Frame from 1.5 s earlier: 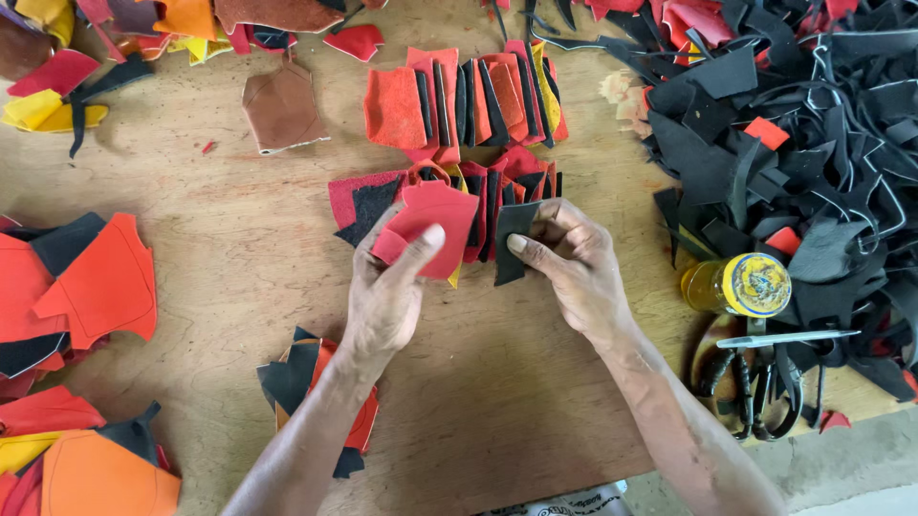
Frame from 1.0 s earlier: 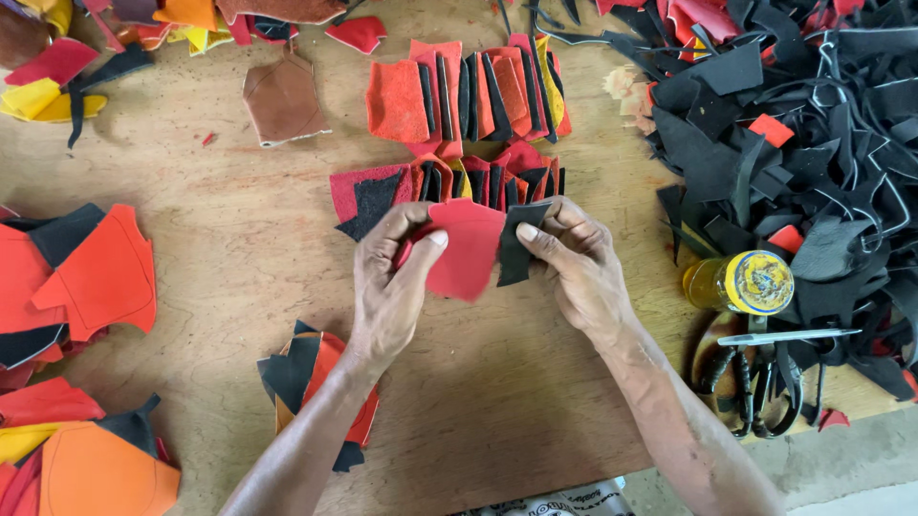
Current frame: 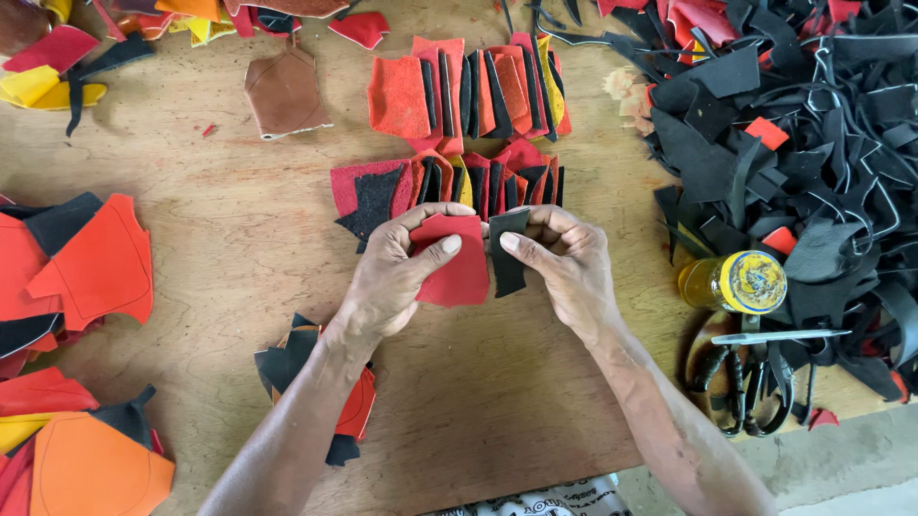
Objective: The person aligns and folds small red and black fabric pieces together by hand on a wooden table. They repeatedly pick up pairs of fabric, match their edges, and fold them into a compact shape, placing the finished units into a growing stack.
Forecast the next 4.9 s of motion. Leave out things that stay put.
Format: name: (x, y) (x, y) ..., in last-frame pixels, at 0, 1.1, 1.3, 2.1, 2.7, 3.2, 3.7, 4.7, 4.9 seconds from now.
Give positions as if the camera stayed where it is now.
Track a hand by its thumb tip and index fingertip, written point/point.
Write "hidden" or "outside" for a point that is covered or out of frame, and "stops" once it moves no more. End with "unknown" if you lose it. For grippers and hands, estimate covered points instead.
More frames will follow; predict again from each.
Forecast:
black leather piece: (508, 254) (499, 261) stops
left hand: (460, 244)/(468, 217) (462, 249)/(468, 225) (462, 248)/(468, 224) (461, 249)/(468, 224) (469, 256)/(476, 234) (460, 247)/(468, 225) (467, 254)/(471, 231) stops
right hand: (509, 239)/(505, 222) (500, 246)/(501, 237) (501, 247)/(502, 236) (498, 246)/(498, 237) (499, 245)/(495, 238) (494, 260)/(493, 243) stops

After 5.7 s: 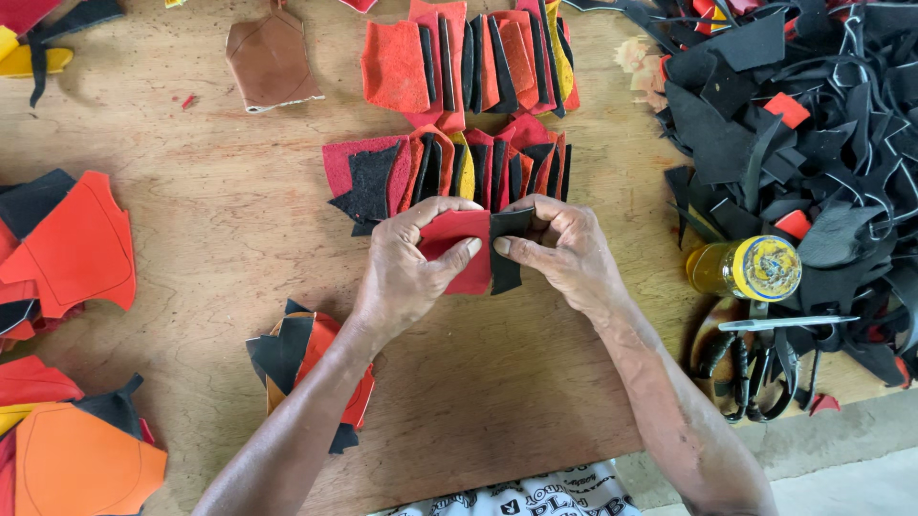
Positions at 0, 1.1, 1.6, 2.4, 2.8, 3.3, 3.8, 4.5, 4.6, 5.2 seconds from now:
red leather piece: (460, 254) (485, 252) (517, 242) (521, 229) stops
black leather piece: (506, 252) (482, 192) (481, 208) (470, 212) stops
left hand: (479, 243)/(478, 215) (462, 215)/(459, 212) (478, 239)/(468, 211) (470, 237)/(459, 202) (468, 237)/(462, 201) (469, 231)/(452, 195) (472, 235)/(452, 195) (474, 233)/(450, 189) (466, 231)/(448, 186) (468, 229)/(448, 189)
right hand: (498, 246)/(500, 229) (504, 240)/(510, 204) (524, 220)/(527, 192) (501, 233)/(514, 199) (501, 234)/(512, 197) (499, 232)/(516, 194) (497, 233)/(511, 195) stops

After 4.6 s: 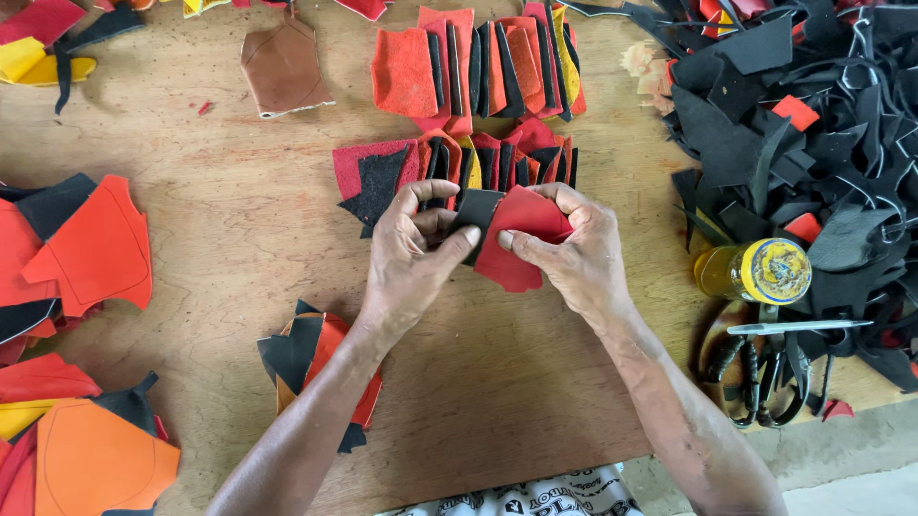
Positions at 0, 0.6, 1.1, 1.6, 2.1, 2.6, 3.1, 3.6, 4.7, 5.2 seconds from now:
red leather piece: (521, 234) (517, 234) (520, 245) (520, 244) (519, 245) (517, 254) (514, 252) (514, 258) stops
black leather piece: (476, 218) (473, 217) (470, 232) (465, 236) (471, 235) (465, 246) (460, 253) (462, 260) (472, 259) (472, 260)
left hand: (471, 236)/(452, 192) (472, 234)/(452, 195) (475, 243)/(454, 193) (473, 242)/(448, 209) (477, 240)/(453, 209) (475, 239)/(475, 204) (468, 227)/(476, 197) (475, 234)/(478, 206) stops
right hand: (503, 237)/(516, 203) (498, 236)/(511, 207) (500, 249)/(512, 210) (498, 247)/(511, 215) (500, 248)/(512, 215) (499, 243)/(504, 218) (501, 239)/(505, 222) stops

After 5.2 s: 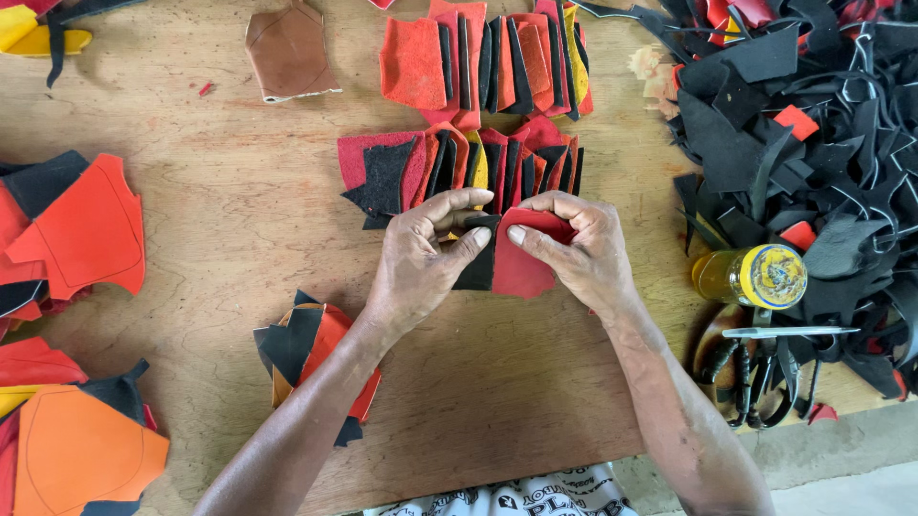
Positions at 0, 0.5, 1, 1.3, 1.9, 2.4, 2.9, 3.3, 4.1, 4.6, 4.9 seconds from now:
left hand: (486, 236)/(489, 197) (486, 236)/(491, 206) (491, 238)/(498, 215) (490, 235)/(492, 229) (494, 243)/(496, 215) (492, 243)/(492, 203) (495, 243)/(494, 212) (495, 242)/(492, 213) (493, 240)/(493, 201) stops

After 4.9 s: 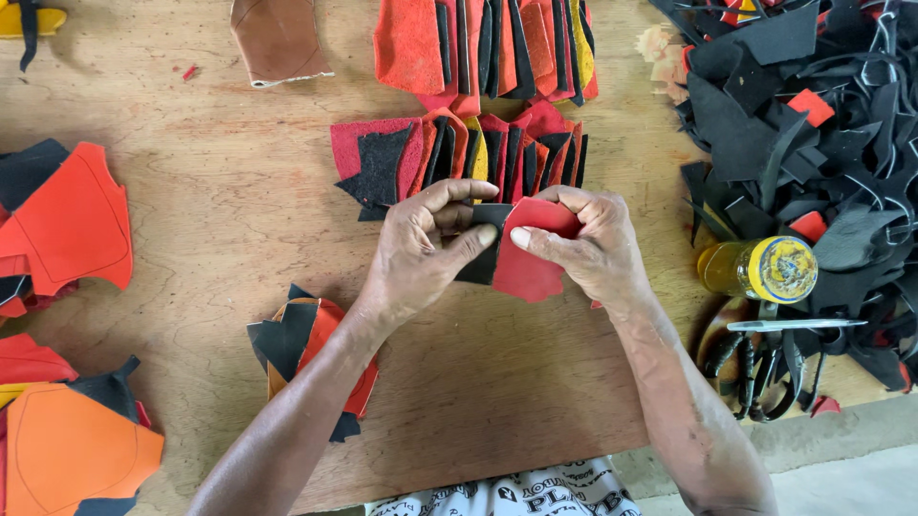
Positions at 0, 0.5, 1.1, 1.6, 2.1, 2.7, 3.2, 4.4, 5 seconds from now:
red leather piece: (535, 249) (532, 253) (526, 256) (534, 208) (539, 207) (534, 206) (536, 206) (534, 211) (537, 262)
black leather piece: (483, 244) (480, 247) (481, 249) (474, 213) (479, 215) (474, 219) (475, 215) (475, 209) (490, 274)
left hand: (495, 235)/(494, 192) (494, 230)/(497, 196) (496, 232)/(498, 200) (491, 229)/(478, 184) (482, 223)/(484, 191) (484, 225)/(477, 188) (484, 222)/(469, 182) (483, 227)/(479, 179) (496, 243)/(499, 225)
right hand: (515, 235)/(522, 224) (513, 235)/(519, 226) (507, 241)/(515, 231) (519, 228)/(517, 187) (519, 222)/(520, 185) (519, 226)/(519, 179) (511, 223)/(516, 186) (508, 229)/(513, 211) (608, 297)/(601, 238)

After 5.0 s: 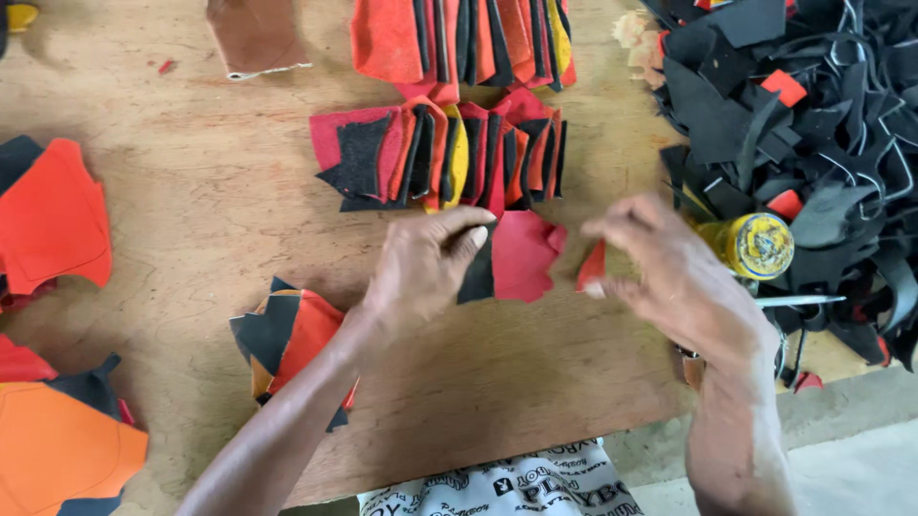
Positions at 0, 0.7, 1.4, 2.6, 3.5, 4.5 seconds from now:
red leather piece: (525, 255) (519, 314) stops
black leather piece: (478, 268) (487, 278) (484, 286) stops
small orange-red leather scrap: (591, 267) (537, 285) (500, 251) (486, 277) (474, 283) (568, 185)
left hand: (482, 237)/(486, 218) (477, 307)/(479, 231) (468, 308)/(481, 276) (458, 388)/(488, 343) (442, 376)/(489, 330) (492, 320)/(473, 260)
right hand: (596, 289)/(588, 230) (535, 297)/(525, 279) (529, 261)/(519, 247) (503, 284)/(504, 277) (517, 283)/(496, 286) (555, 254)/(537, 223)

